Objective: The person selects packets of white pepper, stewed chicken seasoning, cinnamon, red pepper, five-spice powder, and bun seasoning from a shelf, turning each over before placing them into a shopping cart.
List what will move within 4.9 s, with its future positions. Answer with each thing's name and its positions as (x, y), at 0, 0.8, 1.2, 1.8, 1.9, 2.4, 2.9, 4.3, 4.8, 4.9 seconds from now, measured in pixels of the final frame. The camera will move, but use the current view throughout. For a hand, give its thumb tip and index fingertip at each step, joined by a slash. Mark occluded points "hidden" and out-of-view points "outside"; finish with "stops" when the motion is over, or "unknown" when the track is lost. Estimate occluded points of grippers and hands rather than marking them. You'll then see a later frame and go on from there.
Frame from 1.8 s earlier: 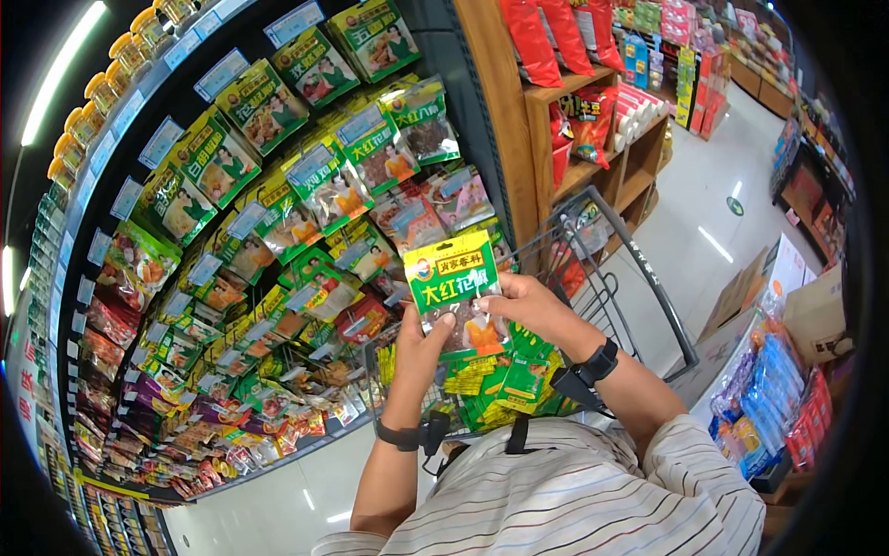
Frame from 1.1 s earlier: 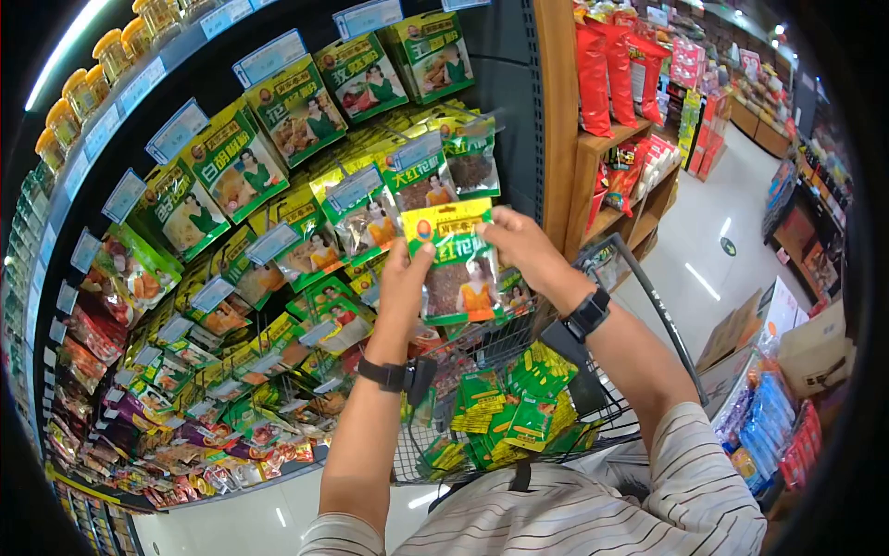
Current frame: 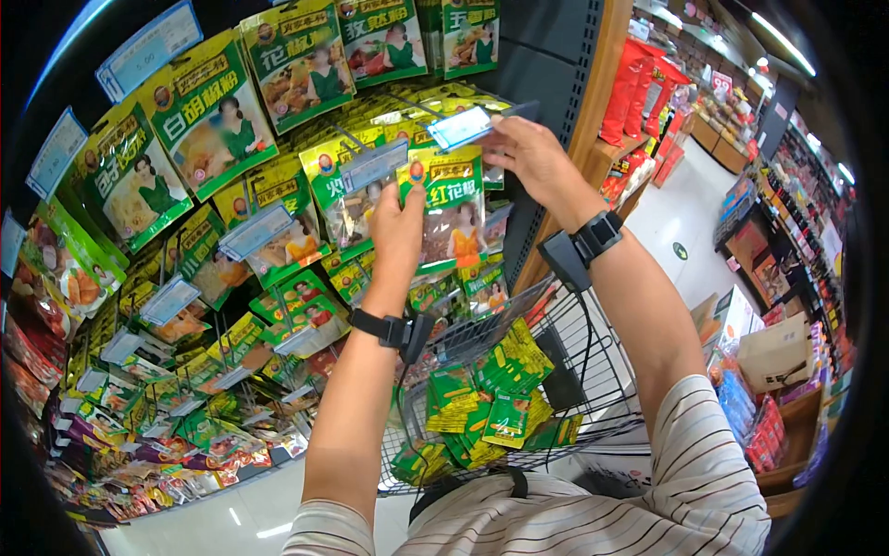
green and yellow red peppercorn packet: (443, 210) (446, 186) (435, 181) (450, 174) (450, 174) (445, 168) (437, 167) hidden hidden hidden
left hand: (419, 185)/(416, 192) (420, 153)/(415, 187) (413, 154)/(405, 173) (454, 324)/(441, 303) (459, 368)/(449, 347) (401, 474)/(385, 460) (390, 485)/(381, 476) (494, 426)/(487, 424) (462, 455)/(453, 454) (459, 455)/(450, 455)
right hand: (497, 118)/(487, 126) (496, 104)/(482, 113) (496, 115)/(481, 121) (560, 310)/(541, 301) (550, 318)/(535, 308) (457, 209)/(437, 182) (446, 199)/(425, 174) (589, 389)/(583, 385) (542, 418)/(542, 414) (553, 430)/(552, 423)

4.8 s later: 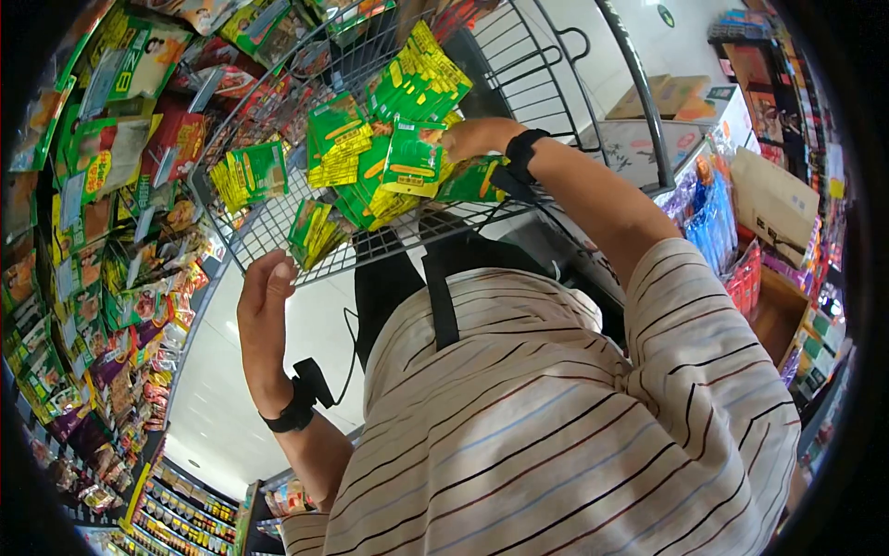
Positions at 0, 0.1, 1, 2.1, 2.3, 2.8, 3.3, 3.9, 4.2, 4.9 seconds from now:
green and yellow red peppercorn packet: hidden hidden hidden (433, 178) (398, 196) (309, 191) (231, 204) (186, 215) (176, 241) (163, 253)
left hand: (282, 265)/(285, 256) (278, 266)/(282, 257) (281, 257)/(286, 247) (390, 187)/(374, 134) (349, 200)/(353, 156) (256, 209)/(254, 149) (200, 257)/(193, 209) (162, 257)/(162, 218) (152, 281)/(157, 246) (148, 287)/(147, 249)
right hand: (451, 162)/(454, 155) (473, 178)/(474, 166) (478, 165)/(479, 164) (477, 127)/(468, 133) (477, 62)/(462, 78) (422, 40)/(413, 60) (410, 197)/(387, 176) (476, 281)/(479, 268) (499, 308)/(513, 294) (529, 229)/(527, 234)

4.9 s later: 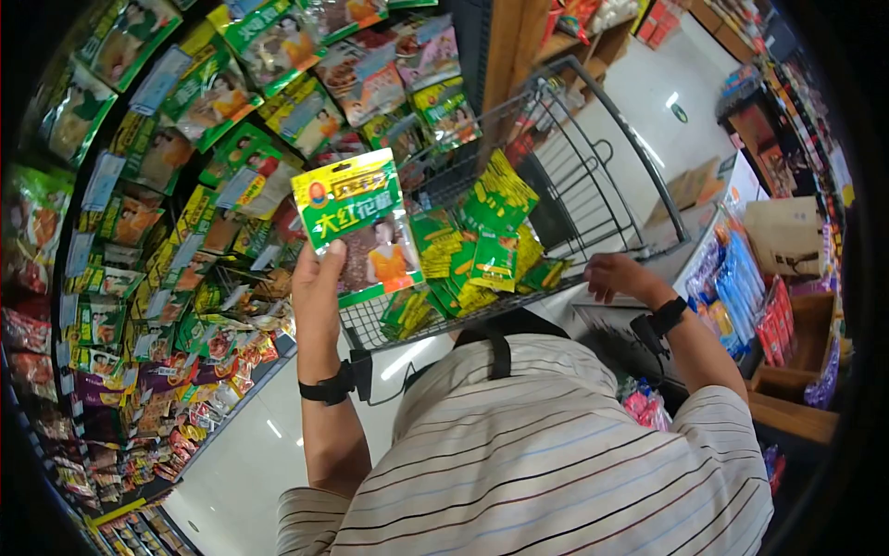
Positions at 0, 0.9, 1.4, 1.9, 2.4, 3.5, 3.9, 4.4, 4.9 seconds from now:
green and yellow red peppercorn packet: (357, 228) (352, 146) (367, 119) (343, 92) (340, 65) outside outside outside hidden
left hand: (337, 244)/(338, 226) (341, 184)/(337, 164) (354, 149)/(352, 135) (332, 120)/(329, 108) (331, 88)/(330, 79) (339, 1)/(337, 5) (333, 5)/(326, 12) (332, 5)/(311, 18) (415, 149)/(405, 143)
right hand: (589, 274)/(588, 281) (394, 82)/(400, 95) (404, 58)/(408, 70) outside outside outside outside outside (575, 104)/(552, 105)

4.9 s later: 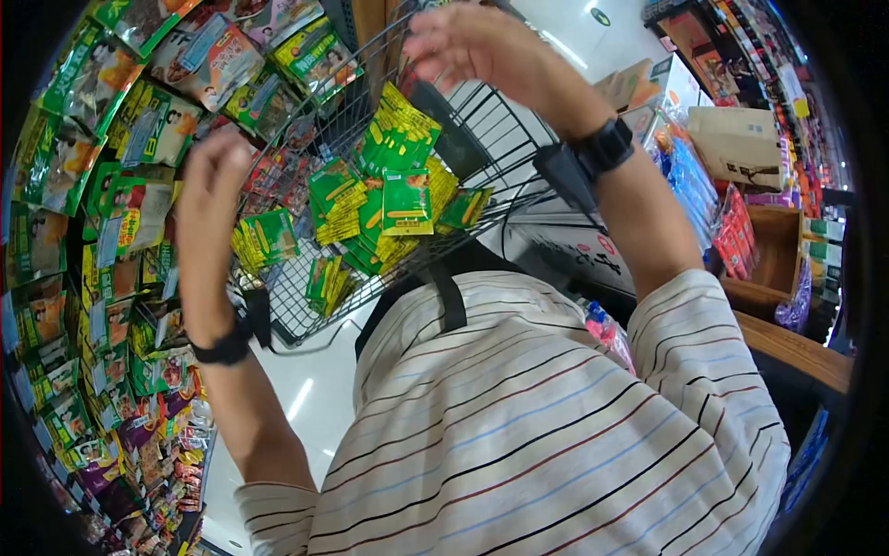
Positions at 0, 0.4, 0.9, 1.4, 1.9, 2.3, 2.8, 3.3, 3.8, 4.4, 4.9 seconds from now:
left hand: (235, 149)/(235, 136) (304, 268)/(309, 259) (309, 278)/(314, 271) (311, 275)/(316, 270) (325, 263)/(325, 262) (329, 259)/(331, 258) (327, 256)/(326, 258) (330, 255)/(333, 258) (336, 253)/(338, 259) (341, 238)/(341, 243) (335, 223)/(326, 222)
right hand: (444, 19)/(415, 28) (455, 169)/(448, 170) (465, 200)/(474, 203) (446, 191)/(449, 190) (442, 167)/(444, 169) (442, 168)/(441, 169) (456, 188)/(460, 189) (405, 182)/(410, 185) (410, 182)/(412, 180) (393, 136)/(389, 130) (371, 130)/(367, 135)

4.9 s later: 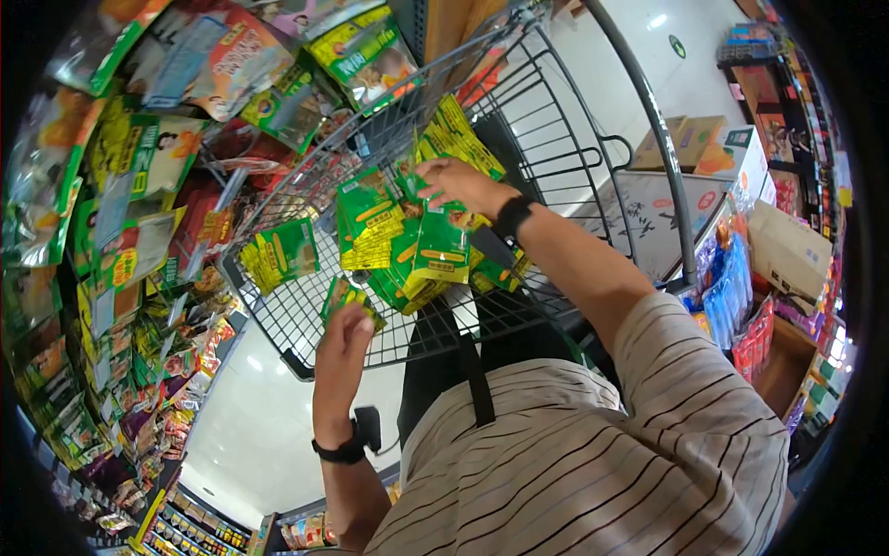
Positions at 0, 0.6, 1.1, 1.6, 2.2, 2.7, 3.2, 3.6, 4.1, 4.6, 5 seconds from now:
green five-spice powder packet: (413, 182) (305, 319) (267, 397) (208, 459) hidden hidden hidden hidden hidden hidden hidden
left hand: (372, 324)/(360, 307) (310, 349)/(309, 315) (285, 429)/(280, 385) (223, 484)/(208, 443) unknown
right hand: (425, 176)/(418, 174) (395, 326)/(370, 244) (331, 422)/(307, 397) (277, 488)/(254, 452) unknown

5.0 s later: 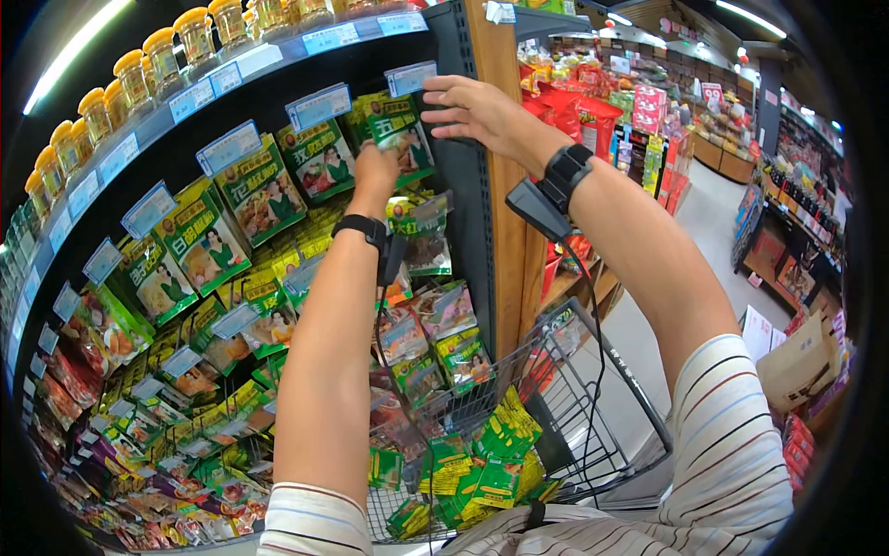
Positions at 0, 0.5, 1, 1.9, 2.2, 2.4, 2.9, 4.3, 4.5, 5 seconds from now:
green white pepper powder packet: hidden hidden hidden hidden hidden hidden (411, 512) (395, 500) (398, 499) (379, 463)
left hand: (396, 146)/(380, 145) (415, 314)/(408, 292) (372, 492)/(374, 490) (332, 490)/(331, 484) (371, 484)/(369, 483) (386, 490)/(383, 490) (432, 516)/(418, 516) (394, 484)/(401, 485) (367, 473)/(378, 477) (355, 489)/(366, 481)
right hand: (443, 96)/(427, 88) (474, 283)/(447, 274) (475, 425)/(464, 427) (472, 464)/(466, 469) (477, 458)/(471, 462) (484, 455)/(477, 461) (489, 457)/(484, 463) (417, 487)/(412, 482) (407, 485)/(406, 488) (401, 450)/(392, 446)

